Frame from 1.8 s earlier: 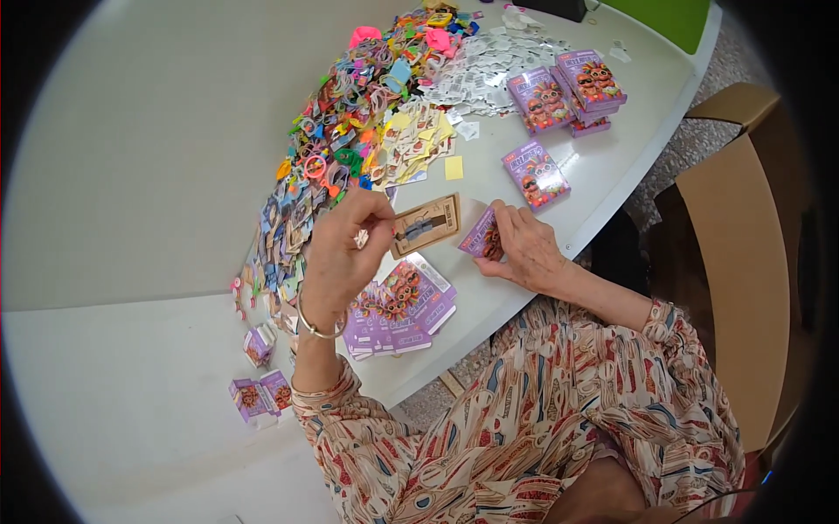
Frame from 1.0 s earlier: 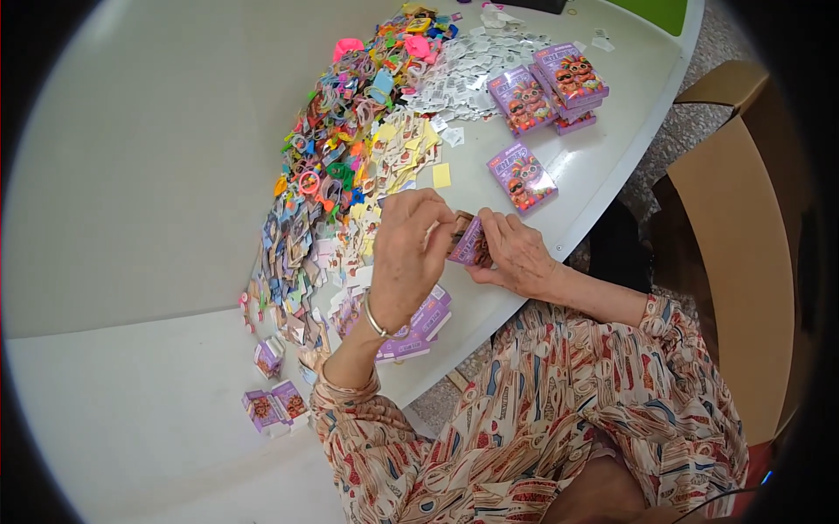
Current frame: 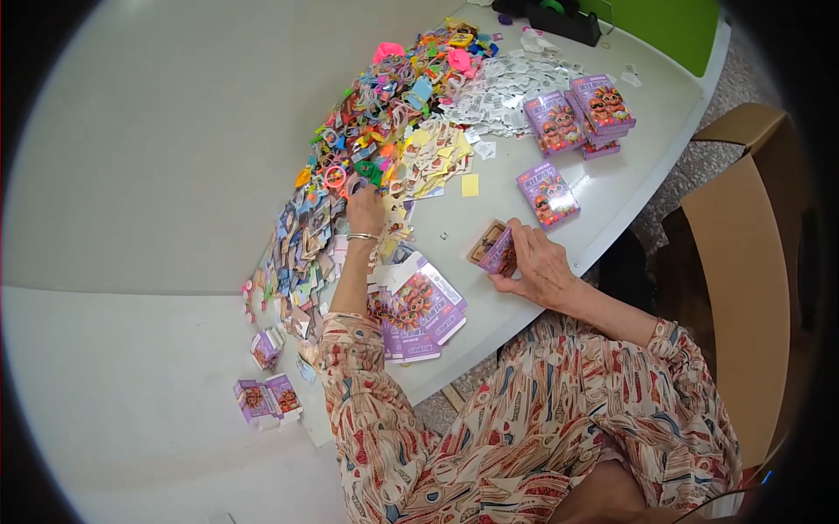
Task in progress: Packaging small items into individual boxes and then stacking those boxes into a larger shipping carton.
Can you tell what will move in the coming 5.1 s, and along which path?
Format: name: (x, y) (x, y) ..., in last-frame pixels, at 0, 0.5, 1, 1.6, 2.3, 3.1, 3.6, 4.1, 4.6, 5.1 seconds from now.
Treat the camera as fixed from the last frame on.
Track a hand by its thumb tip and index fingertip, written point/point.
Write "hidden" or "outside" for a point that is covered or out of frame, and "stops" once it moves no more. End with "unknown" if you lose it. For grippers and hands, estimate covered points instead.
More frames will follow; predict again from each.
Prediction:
purple toy box: (497, 250) (497, 249) (496, 249) (494, 249) (495, 255) (500, 254) (503, 253) (506, 254) (509, 252) (549, 116)
left hand: (377, 194)/(373, 192) (465, 238)/(466, 223) (473, 239)/(478, 222) (474, 240)/(473, 230) (451, 252)/(450, 239) (486, 261)/(479, 234) (486, 251)/(481, 232) (491, 269)/(489, 239) (486, 244)/(489, 222) (516, 94)/(507, 83)
right hand: (498, 275)/(514, 219) (496, 279)/(511, 215) (494, 279)/(505, 214) (494, 280)/(506, 217) (496, 281)/(498, 220) (493, 279)/(499, 221) (498, 278)/(506, 217) (500, 282)/(509, 220) (495, 288)/(521, 215) (560, 206)/(591, 171)

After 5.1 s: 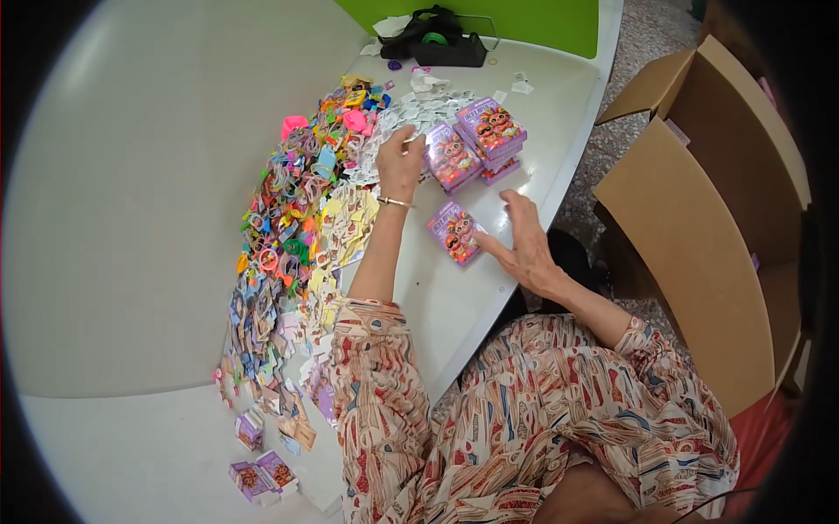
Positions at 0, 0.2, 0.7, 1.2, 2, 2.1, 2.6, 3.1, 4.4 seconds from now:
purple toy box: (456, 233) (477, 222) (450, 155) (455, 147) hidden hidden hidden hidden hidden
short stack of purple boxes: (451, 161) (451, 161) (451, 161) (455, 159) (429, 207) (428, 208) (416, 210) (415, 196) (444, 216)
tall stack of purple boxes: (492, 136) (492, 136) (492, 136) (498, 135) (474, 152) (470, 164) (457, 177) (462, 150) (483, 170)
left hand: (423, 137)/(414, 128) (457, 191)/(426, 159) (456, 195)/(424, 138) (450, 150)/(446, 155) (448, 205)/(412, 190) (446, 211)/(394, 196) (428, 192)/(390, 185) (442, 213)/(393, 196) (444, 236)/(412, 174)
right hand: (483, 236)/(506, 193) (489, 234)/(501, 204) (553, 137)/(554, 129) (491, 119)/(496, 135) (476, 171)/(496, 130) (464, 188)/(483, 144) (447, 168)/(483, 132) (466, 201)/(492, 122) (474, 229)/(510, 150)

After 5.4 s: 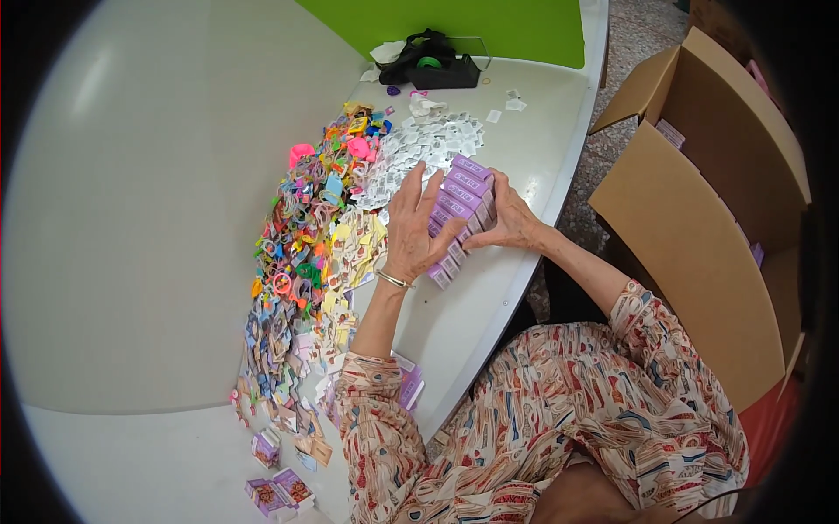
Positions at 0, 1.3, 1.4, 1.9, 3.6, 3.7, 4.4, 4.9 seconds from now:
short stack of purple boxes: (444, 245) (451, 249) (452, 251) (450, 250) (425, 249) (427, 263) (435, 262) (447, 258)
tall stack of purple boxes: (468, 193) (471, 193) (470, 193) (469, 196) (465, 206) (473, 220) (479, 229) (488, 218)
left hand: (466, 222)/(440, 169) (480, 226)/(467, 174) (480, 225)/(460, 170) (482, 222)/(458, 166) (432, 267)/(407, 257) (424, 268)/(410, 262) (444, 255)/(436, 257) (459, 252)/(447, 258)
right hand: (467, 247)/(486, 166) (476, 169)/(485, 167) (478, 186)/(481, 168) (478, 215)/(473, 164) (467, 194)/(473, 172) (471, 197)/(480, 184) (475, 216)/(500, 205) (488, 209)/(503, 204)

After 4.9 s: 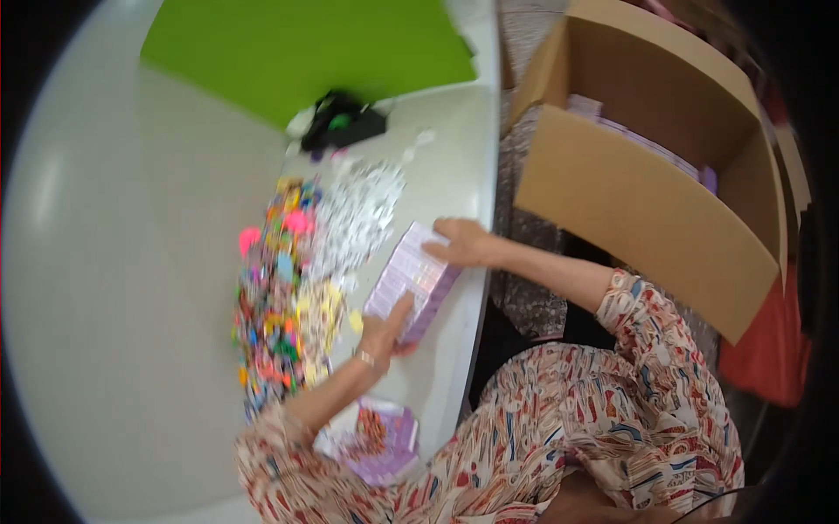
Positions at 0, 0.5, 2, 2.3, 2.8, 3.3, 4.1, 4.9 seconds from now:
short stack of purple boxes: (400, 305) (571, 68) (589, 160) (592, 160) (590, 158) (590, 155) hidden hidden
tall stack of purple boxes: (426, 257) (618, 50) (599, 132) (599, 131) (597, 130) (598, 127) hidden hidden
left hand: (408, 297)/(402, 304) (589, 73)/(568, 71) (601, 166)/(586, 186) (603, 162)/(596, 182) (599, 160)/(592, 174) (602, 162)/(585, 176) (308, 388)/(301, 387) (377, 426)/(355, 424)
right hand: (422, 248)/(437, 239) (627, 38)/(624, 45) (610, 136)/(619, 134) (601, 132)/(615, 137) (606, 125)/(611, 137) (596, 127)/(617, 128) (597, 135)/(611, 124) (467, 248)/(446, 206)

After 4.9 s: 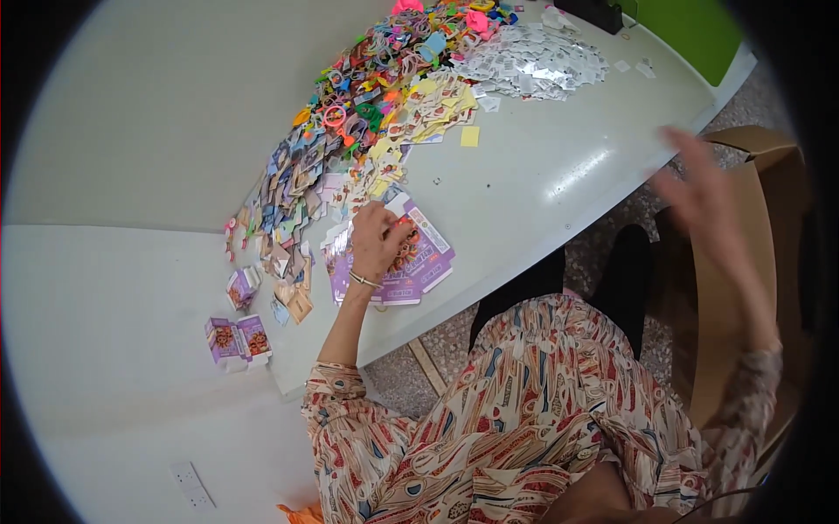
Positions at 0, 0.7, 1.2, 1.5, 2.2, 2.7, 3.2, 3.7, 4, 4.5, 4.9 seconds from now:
purple folding box blank: (417, 244) (514, 202) (534, 223) (538, 229) (545, 234) (549, 240) (554, 246) (547, 248) (555, 253) (557, 255) (543, 237)
left hand: (416, 235)/(397, 218) (498, 206)/(485, 175) (518, 229)/(514, 184) (523, 247)/(520, 200) (509, 208)/(514, 199) (514, 227)/(519, 212) (525, 228)/(527, 207) (516, 217)/(520, 207) (520, 235)/(526, 214) (525, 239)/(525, 214) (510, 227)/(503, 202)
right hand: (655, 181)/(665, 138) (510, 234)/(528, 199) (530, 254)/(528, 219) (536, 260)/(537, 225) (539, 260)/(539, 223) (538, 267)/(537, 233) (541, 273)/(536, 234) (538, 275)/(531, 235) (535, 244)/(535, 236) (542, 225)/(543, 234) (542, 206)/(545, 218)

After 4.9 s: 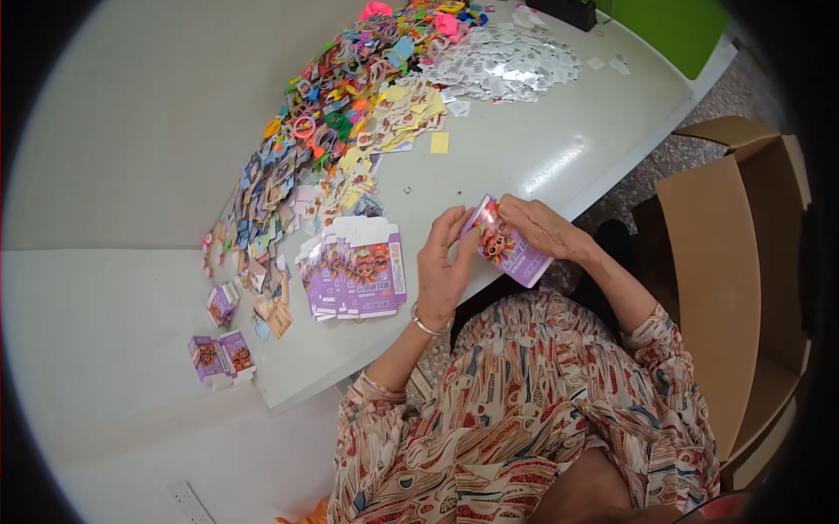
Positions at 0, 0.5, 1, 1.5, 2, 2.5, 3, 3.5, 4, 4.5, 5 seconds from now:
purple folding box blank: (507, 241) (505, 251) (512, 257) (487, 158) (483, 133) stops
purple folding box blank: (371, 266) (371, 266) (371, 266) (371, 266) (375, 264) (429, 234) (472, 215) (492, 240) (501, 256) (502, 251) (500, 259)
left hand: (473, 235)/(463, 210) (467, 220)/(469, 204) (475, 236)/(478, 216) (409, 237)/(386, 198) (390, 270)/(367, 232) (402, 203)/(393, 203) (443, 220)/(432, 193) (460, 242)/(461, 213) (476, 268)/(471, 212) (479, 262)/(468, 201) (476, 253)/(464, 195)
right hand: (504, 211)/(508, 221) (497, 224)/(494, 222) (497, 231)/(491, 222) (508, 147)/(518, 124) (455, 256)/(460, 222) (437, 267)/(459, 210) (461, 246)/(491, 195) (483, 261)/(492, 226) (492, 283)/(492, 246) (494, 276)/(485, 211) (498, 255)/(492, 233)

